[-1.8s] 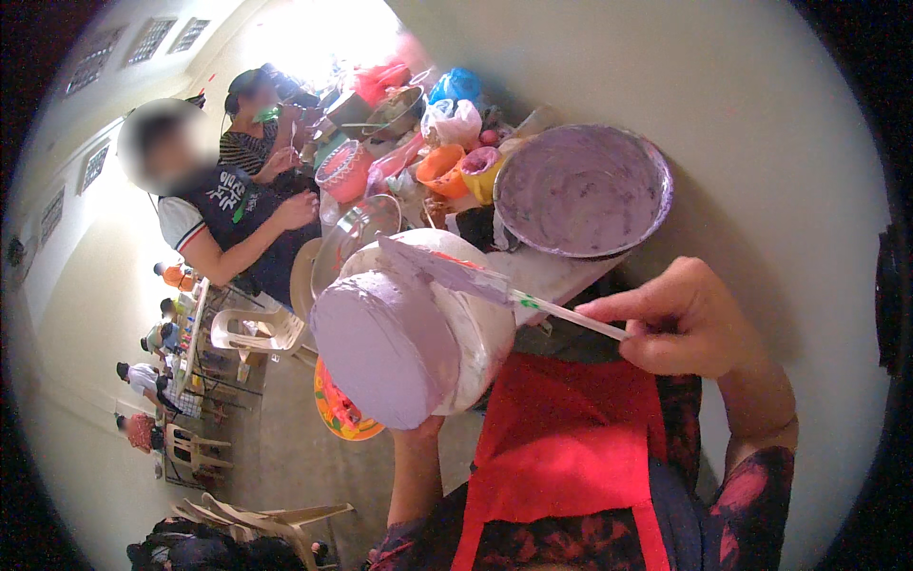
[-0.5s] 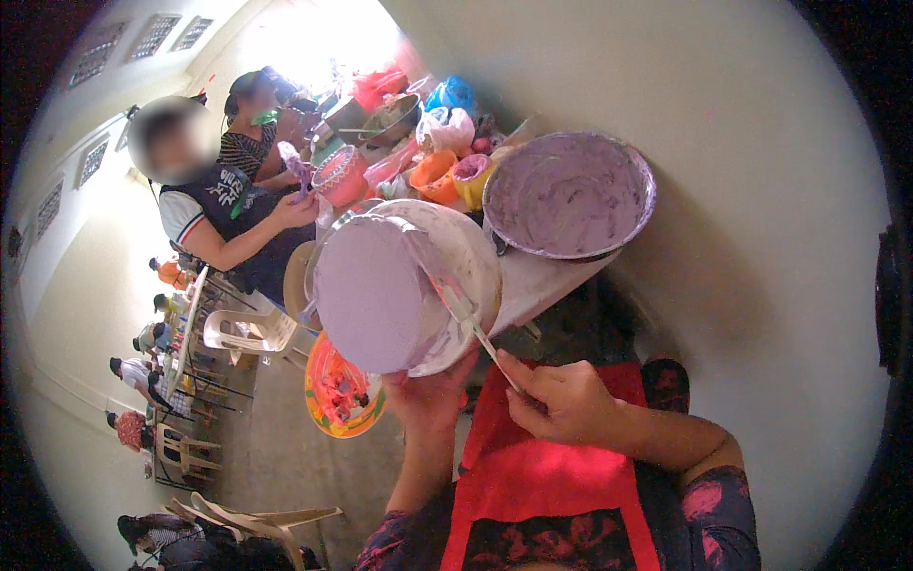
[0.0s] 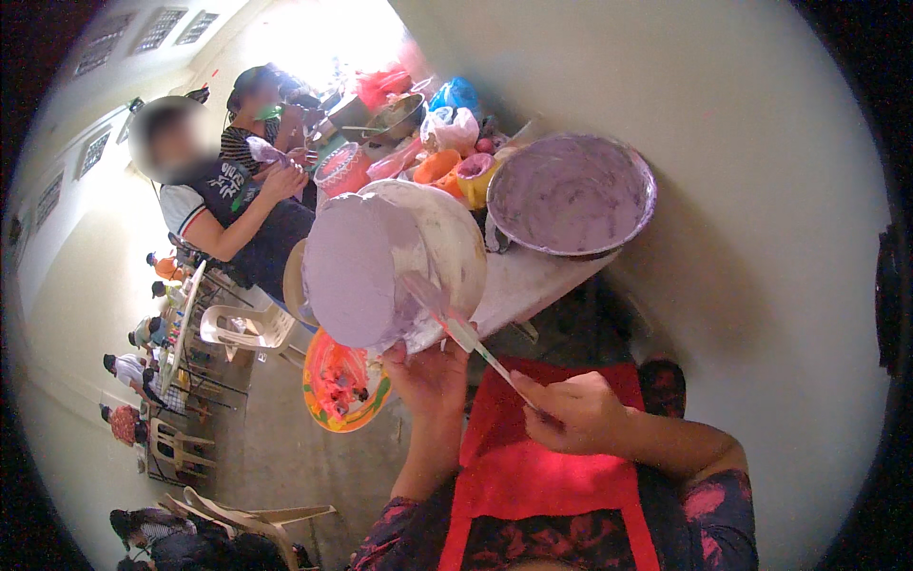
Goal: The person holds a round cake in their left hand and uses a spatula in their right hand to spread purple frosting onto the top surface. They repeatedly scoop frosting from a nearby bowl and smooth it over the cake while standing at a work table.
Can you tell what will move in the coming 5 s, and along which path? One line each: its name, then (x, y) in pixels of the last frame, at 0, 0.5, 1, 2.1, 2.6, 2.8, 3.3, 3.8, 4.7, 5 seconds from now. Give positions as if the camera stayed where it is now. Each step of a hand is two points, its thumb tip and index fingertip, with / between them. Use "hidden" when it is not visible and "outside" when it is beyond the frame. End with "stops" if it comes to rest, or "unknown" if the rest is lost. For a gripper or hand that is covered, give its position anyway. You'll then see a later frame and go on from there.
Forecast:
round purple-frosted cake on white base: (385, 268) (401, 283) (411, 286) (423, 292) (439, 301) (440, 302) (437, 301) (438, 301) (430, 310) (430, 313)
white-handled spatula: (468, 337) (502, 254) (511, 270) (530, 311) (534, 305) (535, 303) (524, 303) (508, 288) (544, 310) (516, 299)
left hand: (397, 346)/(411, 307) (371, 352)/(407, 308) (374, 349)/(415, 308) (413, 356)/(434, 335) (419, 364)/(444, 351) (403, 363)/(447, 355) (415, 361)/(442, 352) (414, 361)/(447, 347) (401, 367)/(439, 347) (397, 372)/(436, 347)
right hand: (533, 414)/(515, 373) (589, 322)/(555, 284) (609, 327)/(575, 296) (580, 387)/(566, 342) (572, 350)/(552, 322) (574, 344)/(553, 316) (561, 350)/(543, 323) (540, 334)/(521, 305) (603, 373)/(580, 339) (574, 360)/(551, 325)

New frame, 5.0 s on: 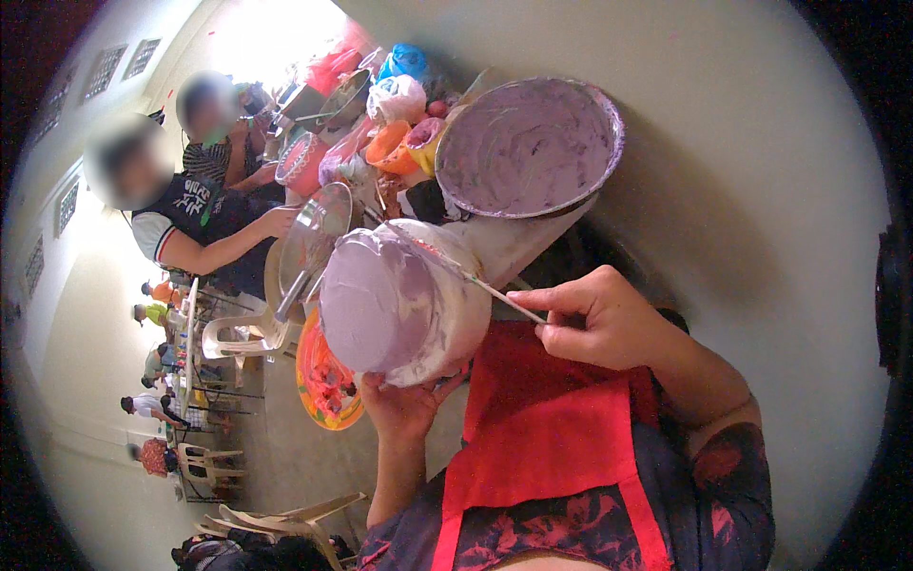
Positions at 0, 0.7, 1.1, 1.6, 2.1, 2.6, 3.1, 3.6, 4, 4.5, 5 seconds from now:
round purple-frosted cake on white base: (397, 300) (385, 297) (389, 299) (394, 304) (396, 306) (382, 307) (368, 303) (356, 301) (349, 298) (350, 296) (345, 292)
white-handled spatula: (471, 278) (498, 301) (573, 118) (539, 135) (546, 145) (540, 131) (457, 253) (434, 305) (469, 280) (442, 279) (444, 302)
left hand: (372, 368)/(412, 332) (367, 370)/(399, 330) (372, 369)/(401, 330) (373, 375)/(396, 336) (367, 375)/(395, 337) (357, 380)/(393, 332) (364, 378)/(390, 332) (373, 370)/(381, 330) (364, 373)/(370, 331) (370, 369)/(372, 333) (362, 364)/(369, 323)
right hand: (546, 338)/(516, 301) (587, 366)/(550, 323) (621, 137)/(606, 142) (582, 127)/(566, 133) (593, 127)/(570, 130) (593, 118)/(597, 126) (540, 269)/(524, 250) (518, 367)/(479, 333) (556, 345)/(521, 312) (520, 330)/(484, 301) (519, 360)/(493, 328)

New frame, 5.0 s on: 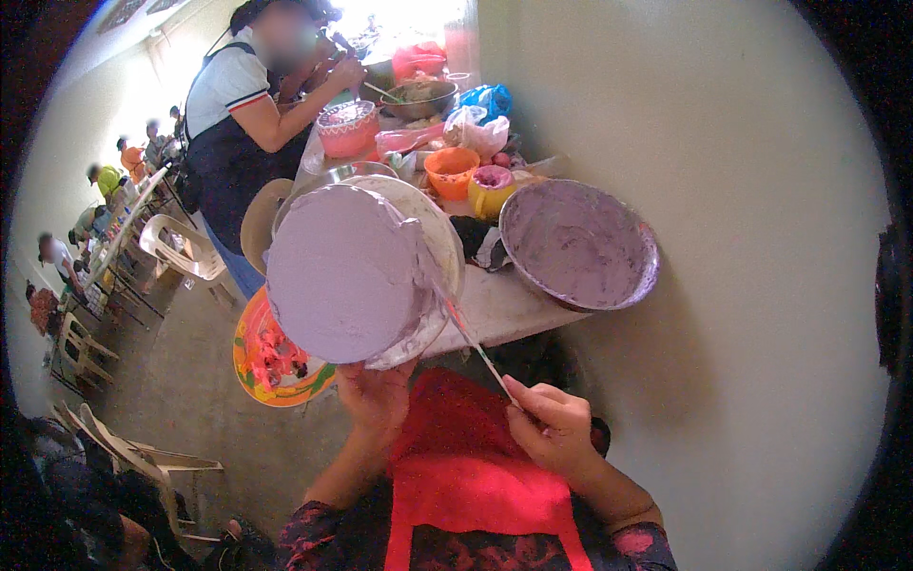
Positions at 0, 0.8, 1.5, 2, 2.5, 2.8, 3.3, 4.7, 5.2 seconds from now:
round purple-frosted cake on white base: (359, 273) (358, 287) (351, 259) (346, 269) (334, 258) (334, 254) (363, 258) (323, 261) (328, 252)
white-handled spatula: (468, 335) (484, 334) (465, 358) (479, 314) (445, 334) (488, 344) (480, 327) (458, 337) (499, 333)
left hand: (343, 352)/(362, 315) (330, 362)/(354, 321) (339, 344)/(361, 305) (340, 351)/(358, 314) (354, 346)/(359, 306) (339, 345)/(353, 301) (349, 347)/(368, 300) (346, 340)/(349, 296) (344, 342)/(354, 291)
right hand: (511, 414)/(507, 378) (539, 408)/(530, 370) (519, 426)/(510, 397) (527, 393)/(520, 354) (499, 422)/(488, 386) (538, 425)/(533, 384) (530, 407)/(524, 369) (506, 420)/(493, 373) (551, 421)/(541, 373)

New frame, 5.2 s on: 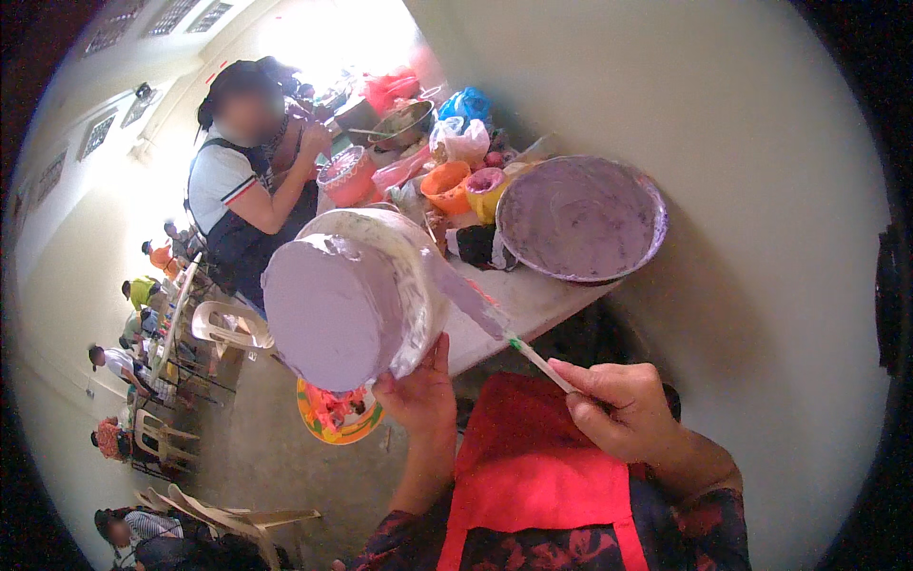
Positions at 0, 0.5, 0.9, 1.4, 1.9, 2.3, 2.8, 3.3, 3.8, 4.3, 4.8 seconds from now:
round purple-frosted cake on white base: (348, 301) (351, 301) (347, 288) (370, 284) (366, 285) (345, 303) (330, 295) (355, 289) (426, 293) (453, 329) (468, 313)
white-handled spatula: (506, 334) (465, 328) (455, 359) (480, 318) (485, 374) (486, 347) (477, 371) (486, 327) (666, 283) (653, 254) (651, 175)
left hand: (381, 375)/(383, 328) (395, 374)/(392, 327) (385, 356)/(390, 319) (391, 371)/(394, 316) (384, 370)/(389, 323) (388, 374)/(377, 325) (380, 363)/(375, 324) (393, 370)/(390, 324) (455, 381)/(433, 342) (440, 401)/(458, 380) (446, 380)/(455, 380)
right hand: (579, 406)/(555, 362) (527, 414)/(512, 363) (524, 437)/(508, 391) (561, 391)/(535, 352) (561, 423)/(539, 394) (549, 416)/(527, 370) (548, 437)/(525, 395) (551, 399)/(529, 358) (671, 363)/(667, 328) (665, 335)/(657, 288) (664, 252)/(662, 214)

